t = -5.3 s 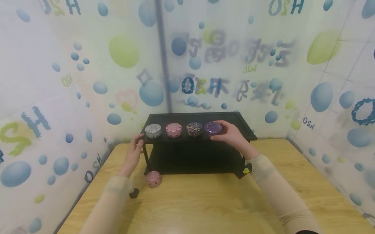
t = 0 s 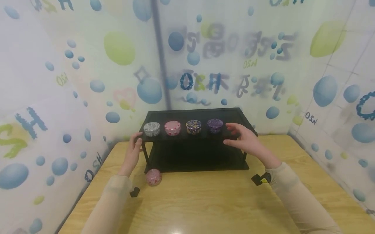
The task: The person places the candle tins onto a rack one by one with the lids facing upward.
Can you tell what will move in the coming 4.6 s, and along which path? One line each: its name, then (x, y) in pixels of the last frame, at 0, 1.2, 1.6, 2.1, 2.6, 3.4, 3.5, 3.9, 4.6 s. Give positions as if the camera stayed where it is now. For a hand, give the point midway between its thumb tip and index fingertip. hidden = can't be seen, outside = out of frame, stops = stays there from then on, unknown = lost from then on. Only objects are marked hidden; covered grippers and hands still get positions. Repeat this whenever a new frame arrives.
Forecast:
right hand: (222, 133) (213, 147) (206, 153) (201, 157) (191, 163) (179, 167) (177, 167) (172, 169) (163, 172)

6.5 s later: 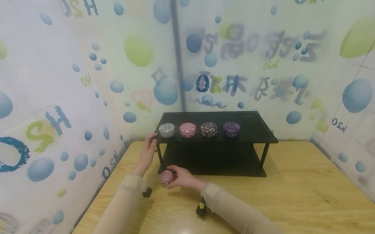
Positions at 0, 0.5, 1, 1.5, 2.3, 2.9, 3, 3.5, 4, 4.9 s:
pink patterned candle tin: (167, 178) (167, 178) (167, 178) (168, 178) (169, 178) (170, 176) (170, 175) (173, 174) (175, 170) (175, 170)
right hand: (163, 178) (161, 177) (162, 178) (162, 180) (163, 179) (165, 177) (166, 177) (168, 175) (171, 169) (171, 170)

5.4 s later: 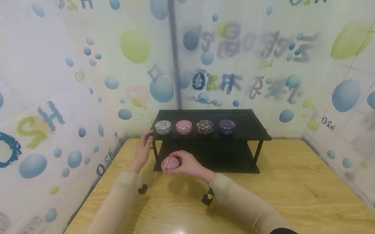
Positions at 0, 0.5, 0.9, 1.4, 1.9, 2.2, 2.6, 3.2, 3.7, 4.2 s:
pink patterned candle tin: (170, 165) (171, 163) (171, 163) (172, 162) (172, 161) (172, 160) (173, 160) (174, 159) (176, 159) (178, 158)
right hand: (166, 165) (167, 163) (167, 163) (168, 162) (168, 160) (168, 160) (169, 160) (170, 160) stops

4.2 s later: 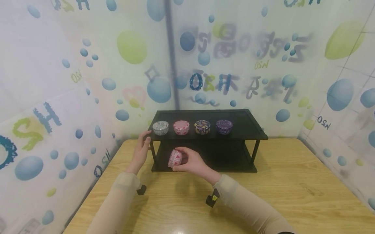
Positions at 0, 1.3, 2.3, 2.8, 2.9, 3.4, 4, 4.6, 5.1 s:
pink patterned candle tin: (176, 159) (177, 157) (179, 157) (181, 157) (181, 157) (184, 157) (190, 156) (195, 155) (199, 154)
right hand: (171, 159) (173, 158) (175, 158) (177, 158) (177, 158) (180, 158) (186, 157) (191, 157) (195, 156)

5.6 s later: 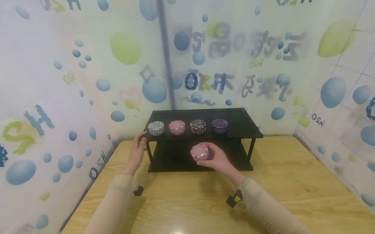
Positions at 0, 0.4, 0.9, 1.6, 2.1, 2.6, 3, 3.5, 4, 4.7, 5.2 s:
pink patterned candle tin: (199, 153) (202, 149) (204, 148) (212, 146) (219, 144) (227, 141) (234, 136) (241, 129) (244, 125) (246, 122) (244, 119)
right hand: (195, 154) (197, 151) (200, 148) (207, 147) (214, 145) (222, 142) (230, 137) (236, 130) (239, 126) (241, 122) (240, 119)

